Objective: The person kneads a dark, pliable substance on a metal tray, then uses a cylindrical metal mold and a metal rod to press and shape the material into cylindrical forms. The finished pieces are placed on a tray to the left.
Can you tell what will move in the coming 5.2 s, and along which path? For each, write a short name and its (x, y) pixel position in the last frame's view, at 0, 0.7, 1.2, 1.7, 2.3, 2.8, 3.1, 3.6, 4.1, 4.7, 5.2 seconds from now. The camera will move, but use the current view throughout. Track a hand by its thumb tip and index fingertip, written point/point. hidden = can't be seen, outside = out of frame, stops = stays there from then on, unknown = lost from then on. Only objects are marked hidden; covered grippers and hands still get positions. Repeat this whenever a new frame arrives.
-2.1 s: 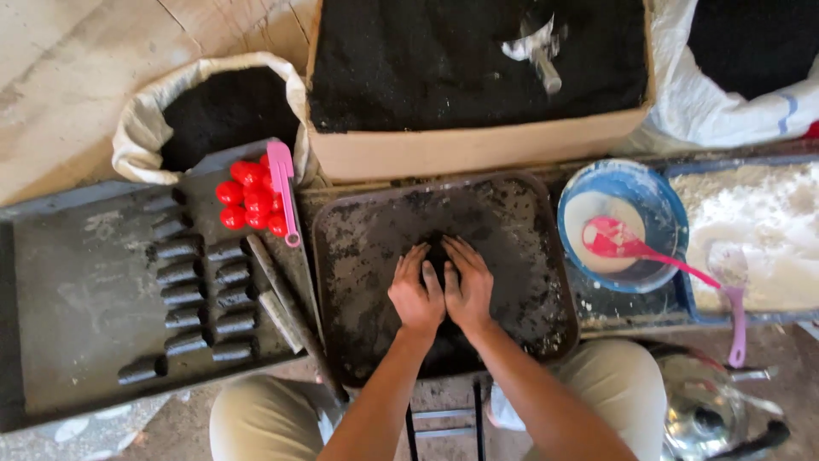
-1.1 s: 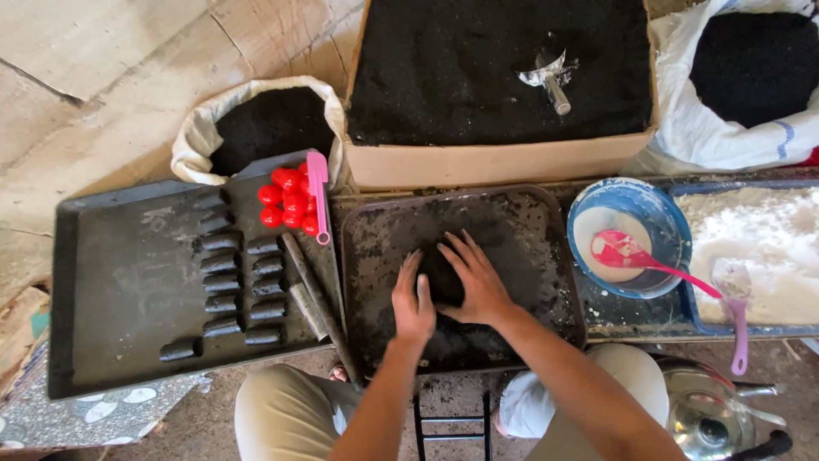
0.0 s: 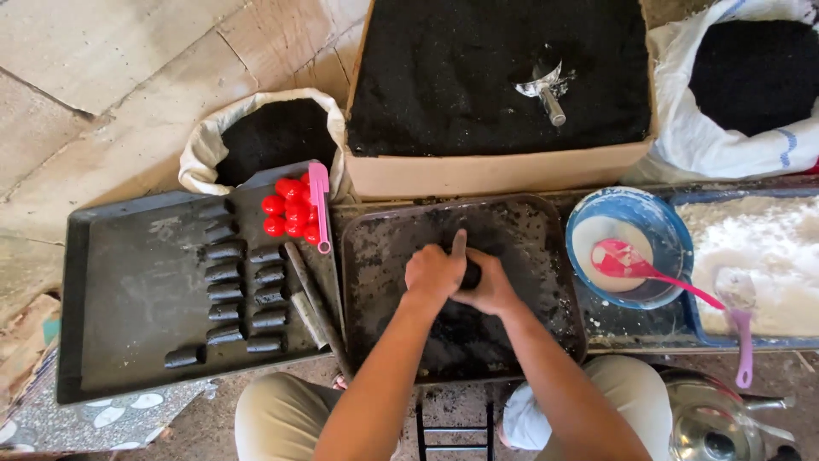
black charcoal dough lump: (466, 271) (446, 270) (458, 266) (452, 277) (460, 280) (469, 273) stops
cylindrical metal tube mold: (310, 319) (310, 319) (310, 319) (310, 319) (310, 319) (318, 305) (318, 309) (317, 292) (384, 315) stops
left hand: (478, 236)/(451, 267) (422, 252)/(421, 279) (435, 267)/(440, 255) (437, 284)/(430, 272) (367, 317)/(360, 327) (312, 302)/(306, 306) (316, 302)/(302, 308) (333, 294)/(306, 298) (395, 315)/(367, 302) (393, 315)/(366, 298) (399, 317)/(376, 302)
right hand: (447, 295)/(448, 259) (443, 242)/(463, 246) (466, 250)/(468, 240) (464, 267)/(461, 245) (449, 306)/(456, 296) (489, 323)/(495, 314) (528, 313)/(537, 307) (434, 362)/(446, 324) (484, 333)/(474, 323) (440, 341)/(435, 324) (485, 296)/(495, 290)

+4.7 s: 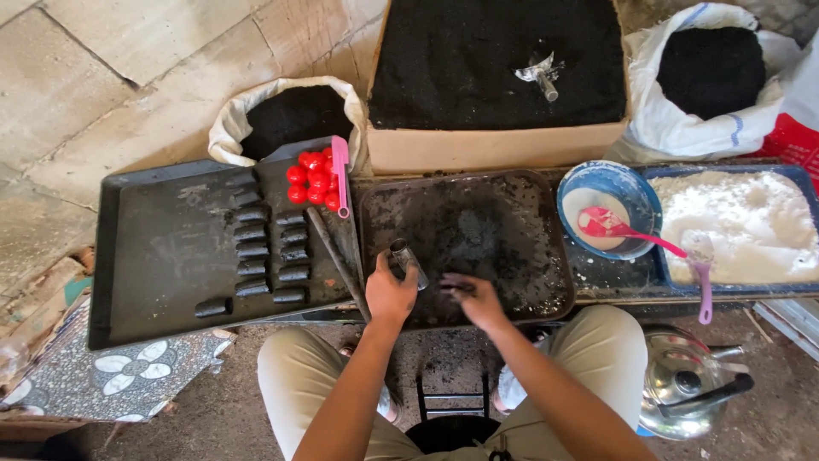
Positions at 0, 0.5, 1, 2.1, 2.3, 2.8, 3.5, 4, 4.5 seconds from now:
black charcoal dough lump: (473, 232) (473, 232) (469, 235) (468, 238) (452, 241) (465, 239) (464, 249) (480, 236) (469, 233)
cylindrical metal tube mold: (406, 262) (407, 264) (413, 260) (418, 259) (422, 259) (420, 256) (432, 270) (427, 265) (420, 266)
left hand: (412, 265)/(385, 255) (415, 268)/(394, 259) (426, 261)/(407, 248) (424, 261)/(410, 243) (429, 261)/(415, 242) (426, 261)/(411, 243) (436, 251)/(414, 250) (425, 286)/(414, 246) (432, 268)/(416, 252)
right hand: (450, 294)/(445, 281) (489, 257)/(497, 254) (459, 255)/(441, 236) (468, 222)/(470, 212) (451, 228)/(450, 217) (428, 239)/(428, 226) (459, 243)/(468, 240) (426, 269)/(425, 250) (452, 250)/(435, 236)

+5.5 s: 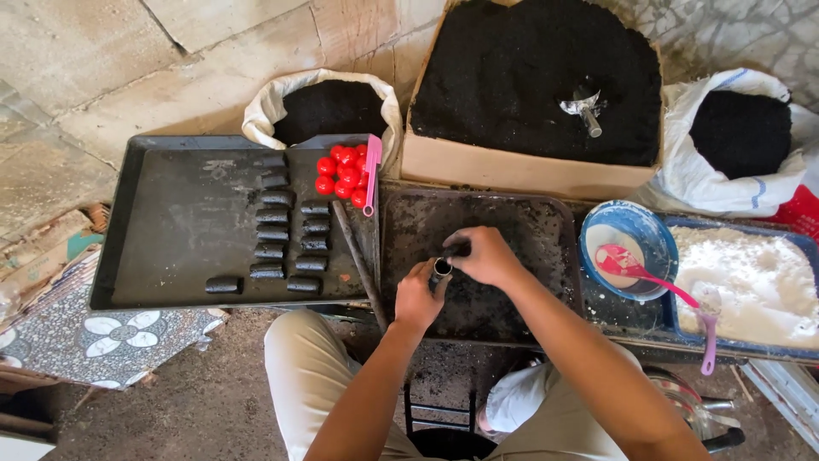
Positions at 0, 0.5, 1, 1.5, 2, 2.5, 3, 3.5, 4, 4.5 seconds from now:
right hand: (448, 259)/(446, 244) (449, 261)/(447, 251) (451, 268)/(446, 263) (469, 271)/(458, 251) (453, 253)/(460, 264) (448, 254)/(453, 265) (455, 250)/(454, 243) (463, 242)/(464, 232) (444, 266)/(442, 257) (455, 276)/(452, 273)

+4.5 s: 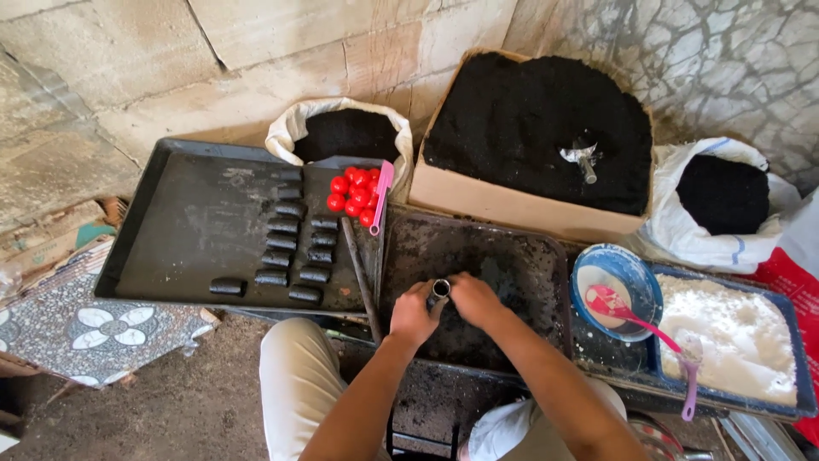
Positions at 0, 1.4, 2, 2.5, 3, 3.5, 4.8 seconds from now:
right hand: (451, 298)/(449, 296) (458, 269)/(463, 259) (449, 281)/(440, 272) (453, 294)/(449, 288) (453, 298)/(457, 300) (456, 269)/(455, 263) (443, 287)/(445, 277)

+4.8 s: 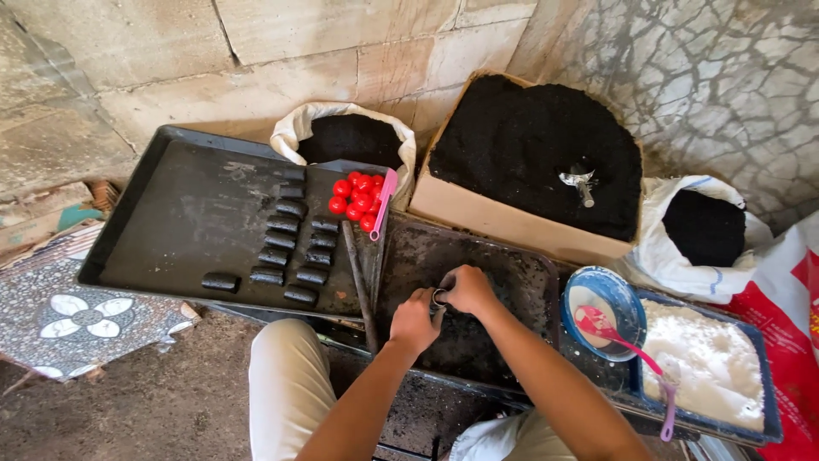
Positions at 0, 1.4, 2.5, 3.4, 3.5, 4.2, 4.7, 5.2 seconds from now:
right hand: (439, 297)/(441, 288) (442, 294)/(441, 293) (498, 265)/(497, 255) (488, 279)/(493, 290) (488, 285)/(490, 291) (450, 293)/(449, 282) (453, 293)/(444, 283) (441, 297)/(440, 288)

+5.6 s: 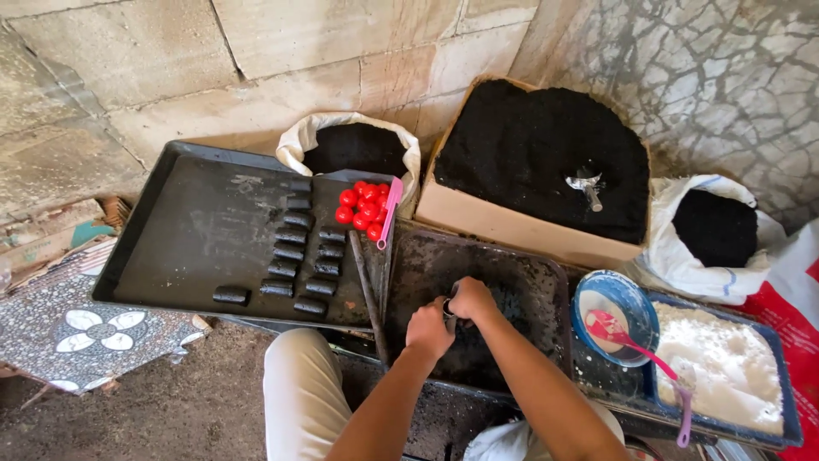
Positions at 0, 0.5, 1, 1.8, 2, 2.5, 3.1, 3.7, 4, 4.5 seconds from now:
right hand: (452, 310)/(451, 306) (449, 304)/(452, 302) (451, 303)/(453, 304) (448, 307)/(453, 304) (453, 310)/(456, 308) (461, 331)/(455, 315) (457, 331)/(458, 324) (458, 324)/(460, 321) (457, 328)/(461, 325) (457, 333)/(454, 319)

